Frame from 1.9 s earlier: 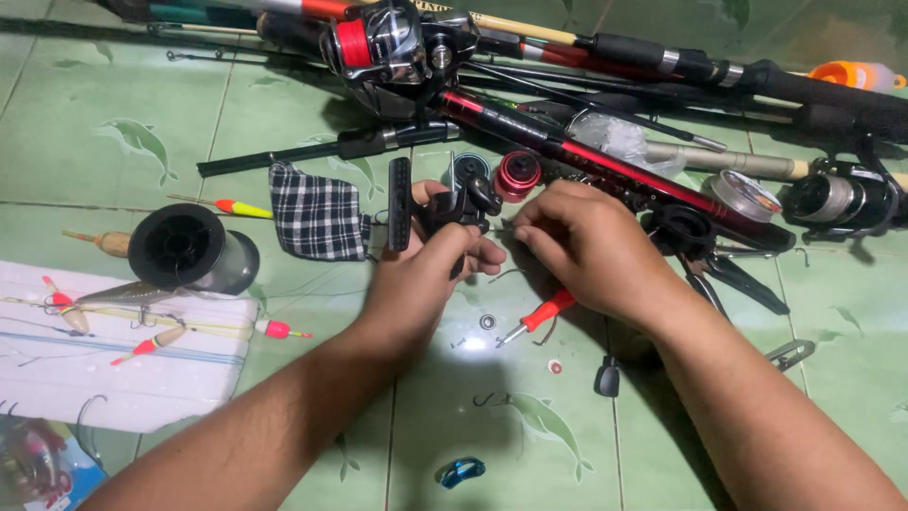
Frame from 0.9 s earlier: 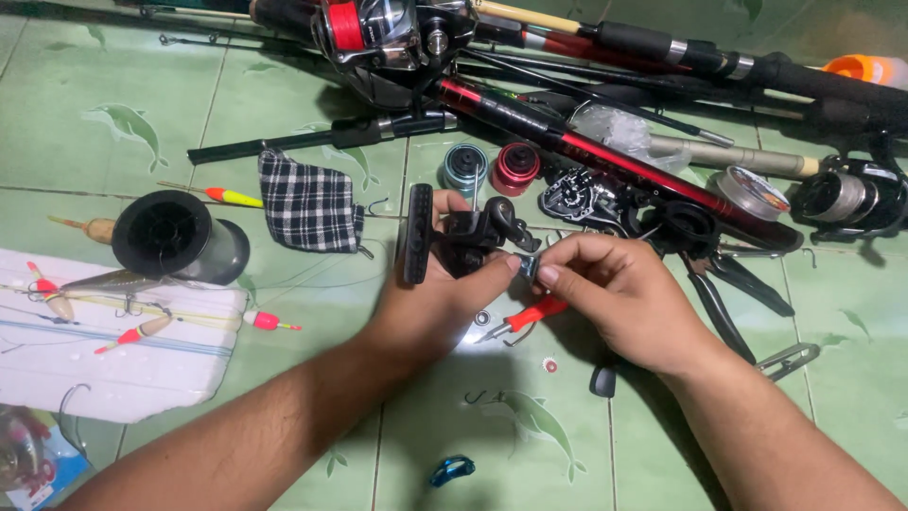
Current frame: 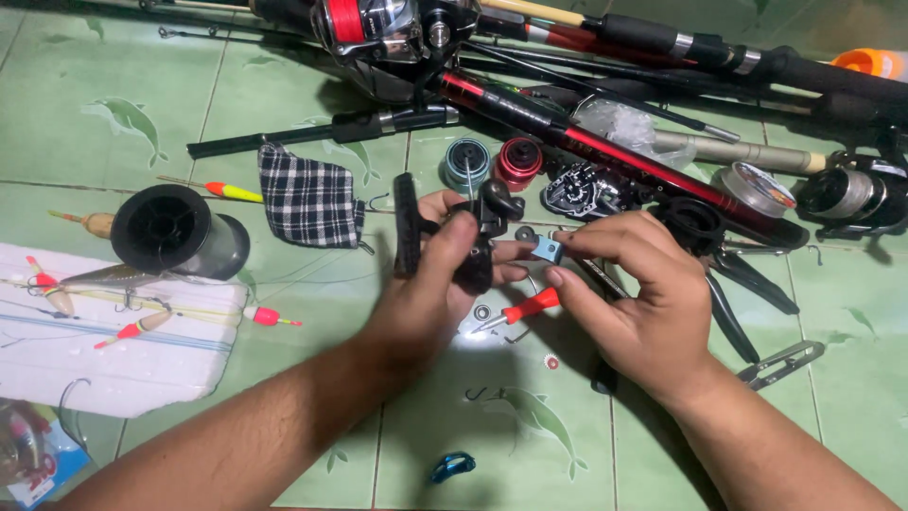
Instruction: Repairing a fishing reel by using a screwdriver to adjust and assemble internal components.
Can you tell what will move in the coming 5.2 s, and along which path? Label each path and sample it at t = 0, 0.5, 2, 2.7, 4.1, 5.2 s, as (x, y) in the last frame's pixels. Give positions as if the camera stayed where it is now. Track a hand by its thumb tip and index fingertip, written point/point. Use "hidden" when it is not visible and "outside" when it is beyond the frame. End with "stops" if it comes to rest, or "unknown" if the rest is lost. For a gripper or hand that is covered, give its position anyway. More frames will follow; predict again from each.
black spinning reel body: (471, 237) (509, 255) (535, 258) (537, 256) (554, 264) (552, 261)
small light-blue metal reel cover: (546, 250) (545, 251) (558, 256) (570, 251) (586, 220) (579, 222)
left hand: (459, 226)/(472, 201) (512, 322)/(498, 223) (528, 278)/(533, 235) (525, 276)/(530, 233) (510, 234)/(535, 257) (505, 236)/(533, 254)
right hand: (556, 276)/(568, 248) (553, 282)/(564, 250) (568, 283)/(574, 249) (580, 280)/(592, 247) (606, 235)/(593, 226) (606, 231)/(593, 242)

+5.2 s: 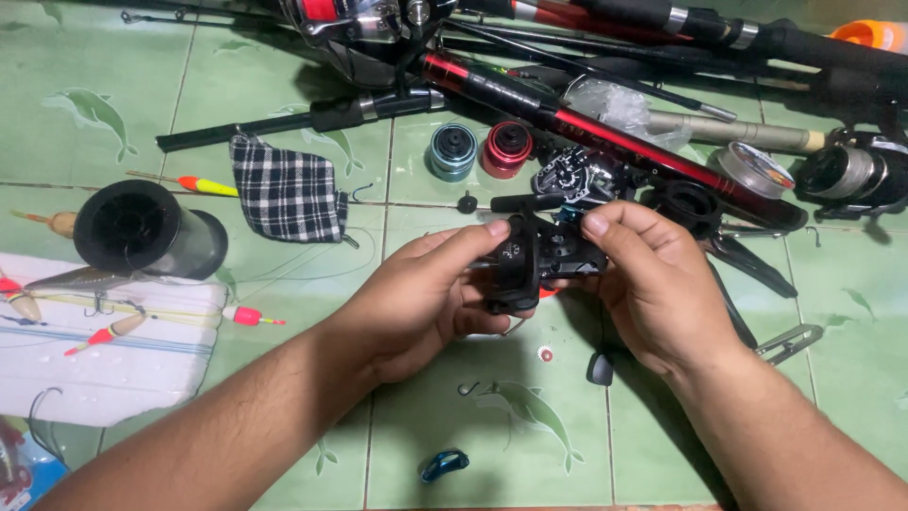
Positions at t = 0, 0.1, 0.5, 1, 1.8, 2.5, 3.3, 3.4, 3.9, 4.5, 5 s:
black spinning reel body: (542, 255) (542, 256) (537, 259) (478, 202) (456, 189) (445, 203) (450, 206) (454, 206) (457, 222) (469, 231) (465, 231)
small light-blue metal reel cover: (570, 214) (571, 215) (569, 216) (545, 256) (513, 287) stops
red-handled screwdriver: (546, 292) (546, 292) (546, 292) (546, 292) (548, 293) (527, 291) (531, 279) (535, 276) (562, 280) (580, 288) (574, 290)
left hand: (492, 231)/(523, 248) (492, 230)/(522, 251) (492, 230)/(517, 239) (469, 209)/(475, 191) (451, 234)/(451, 152) (439, 226)/(453, 165) (452, 237)/(451, 172) (462, 243)/(457, 179) (470, 254)/(469, 199) (469, 258)/(482, 211) (466, 257)/(473, 208)
right hand: (598, 223)/(585, 234) (597, 223)/(584, 236) (590, 234)/(577, 223) (557, 277)/(553, 241) (580, 311)/(572, 292) (557, 311)/(532, 300) (559, 288)/(520, 308) (561, 282)/(522, 306) (552, 300)/(542, 268) (581, 293)/(600, 265) (585, 319)/(582, 277)

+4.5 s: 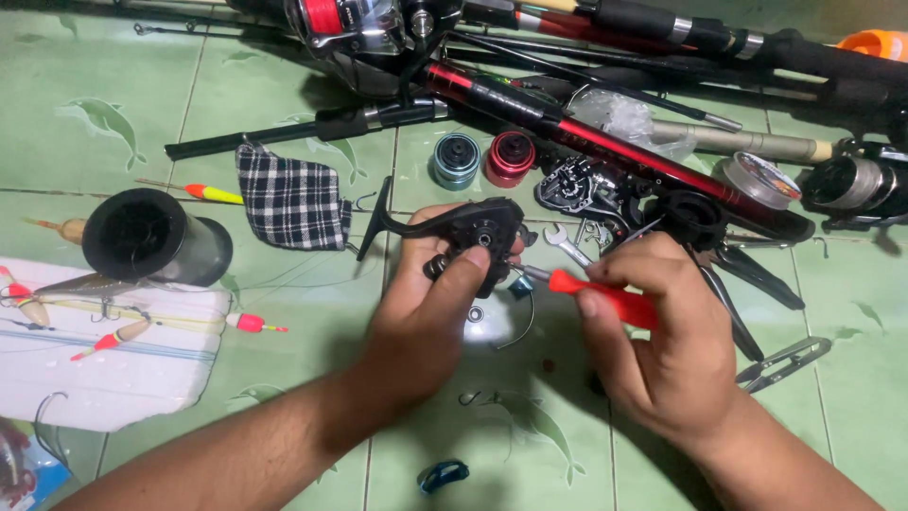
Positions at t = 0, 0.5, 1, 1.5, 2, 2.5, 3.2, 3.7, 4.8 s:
red-handled screwdriver: (582, 290) (572, 293) (574, 297) (579, 302) (578, 305) (567, 303) (554, 304) (558, 304) (548, 293)
left hand: (474, 262)/(486, 216) (471, 261)/(478, 213) (472, 264)/(482, 216) (477, 268)/(486, 218) (466, 265)/(485, 216) (466, 259)/(481, 229) (456, 249)/(474, 229) (461, 255)/(477, 232) (456, 252)/(471, 225)
right hand: (585, 297)/(604, 269) (590, 323)/(586, 281) (596, 328)/(595, 293) (582, 315)/(613, 302) (604, 333)/(618, 293) (575, 319)/(589, 297) (552, 343)/(567, 303) (577, 332)/(578, 301) (559, 302)/(557, 271)

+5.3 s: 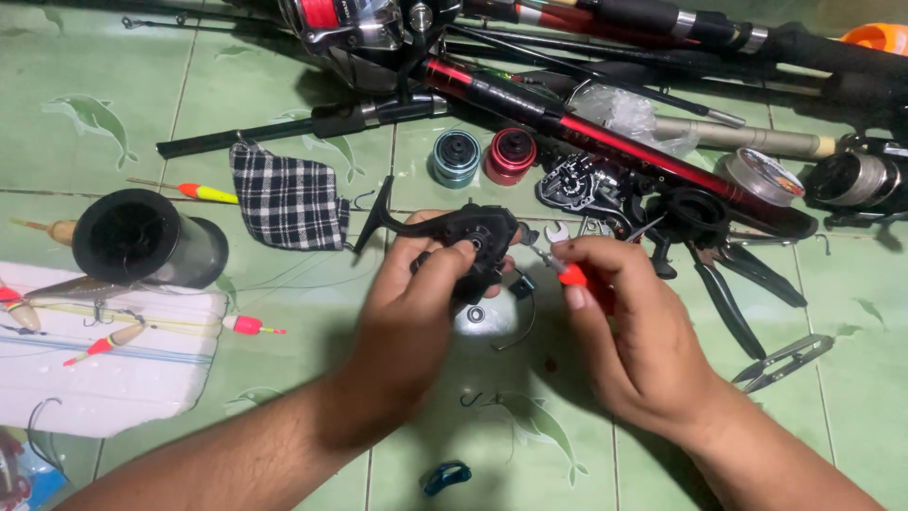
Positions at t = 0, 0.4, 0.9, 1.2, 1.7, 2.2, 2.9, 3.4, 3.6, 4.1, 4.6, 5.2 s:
black spinning reel body: (472, 241) (487, 250) (489, 255) (490, 254) (493, 251) (462, 225) (459, 225) (461, 224) (461, 222) (457, 218) (446, 215) (446, 216)
red-handled screwdriver: (575, 278) (547, 308) (526, 307) (524, 305) (528, 301) (527, 317) (527, 317) (532, 328) (557, 319) (567, 302) (494, 368) (491, 373)
left hand: (457, 256)/(481, 226) (473, 255)/(492, 241) (476, 257)/(494, 248) (478, 259)/(500, 236) (478, 251)/(498, 239) (454, 227)/(467, 222) (452, 228)/(471, 215) (454, 227)/(469, 210) (453, 225)/(462, 217) (446, 220)/(459, 210) (438, 217)/(458, 205) (437, 218)/(458, 207)
right hand: (574, 296)/(566, 253) (524, 315)/(519, 284) (510, 302)/(516, 283) (513, 299)/(516, 276) (508, 293)/(522, 274) (527, 329)/(521, 302) (537, 334)/(535, 315) (524, 340)/(506, 315) (543, 329)/(519, 310) (576, 329)/(560, 283) (499, 383)/(482, 359) (499, 392)/(477, 363)

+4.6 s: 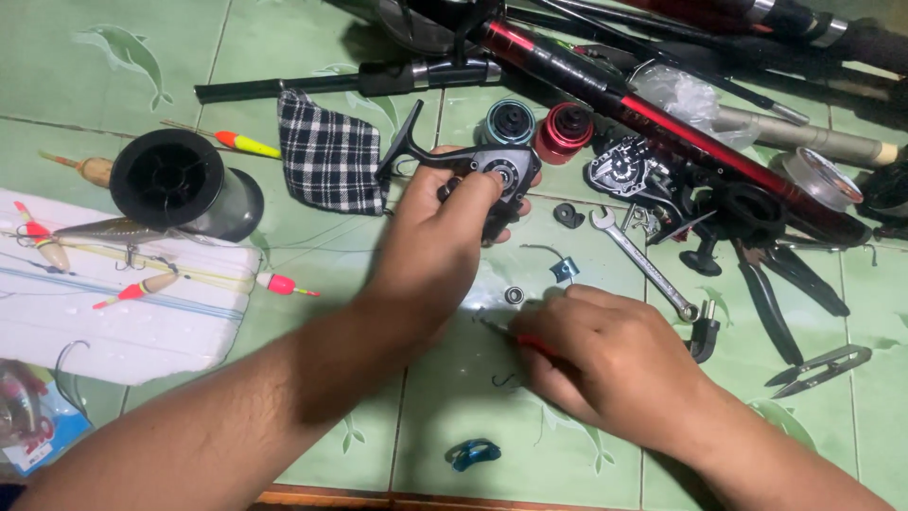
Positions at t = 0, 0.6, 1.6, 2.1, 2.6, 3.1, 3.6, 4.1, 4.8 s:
black spinning reel body: (495, 180) (495, 181) (503, 184) (526, 209) (529, 218) (529, 222) (532, 222) stops
red-handled screwdriver: (529, 342) (525, 347) (589, 326) (632, 281) (618, 287) (613, 289) (615, 289) (627, 297) (626, 300)
left hand: (489, 180)/(507, 172) (488, 182)/(506, 173) (496, 185)/(505, 178) (520, 213)/(544, 197) (518, 213)/(546, 202) (512, 209)/(552, 207) (512, 212)/(546, 208) (526, 219)/(555, 200) (536, 226)/(561, 205)
right hand: (533, 358)/(517, 332) (532, 367)/(512, 336) (580, 344)/(567, 315) (618, 285)/(613, 259) (601, 297)/(601, 268) (598, 305)/(595, 274) (602, 304)/(597, 273) (611, 310)/(610, 283) (609, 324)/(610, 277)

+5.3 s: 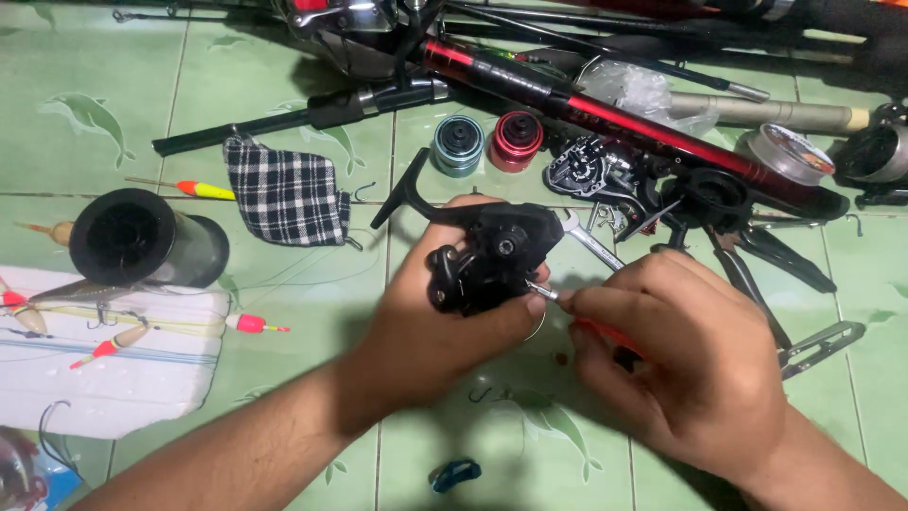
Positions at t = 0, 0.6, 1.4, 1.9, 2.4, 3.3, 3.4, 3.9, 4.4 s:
black spinning reel body: (495, 255) (493, 273) (489, 305) (492, 329) (490, 326) (483, 253) stops
red-handled screwdriver: (589, 325) (566, 331) (624, 340) (624, 363) (622, 363) (621, 324) stops
left hand: (528, 311)/(514, 218) (527, 328)/(536, 273) (531, 366)/(539, 284) (536, 381)/(549, 304) (534, 371)/(540, 291) (521, 306)/(526, 259) (521, 310)/(525, 254) (522, 311)/(522, 260) (524, 310)/(527, 273)
right hand: (581, 345)/(572, 309) (573, 361)/(562, 329) (626, 356)/(598, 326) (621, 374)/(604, 355) (622, 374)/(607, 352) (620, 336)/(590, 307) (618, 332)/(588, 307) (619, 333)/(594, 310) (618, 343)/(595, 313)

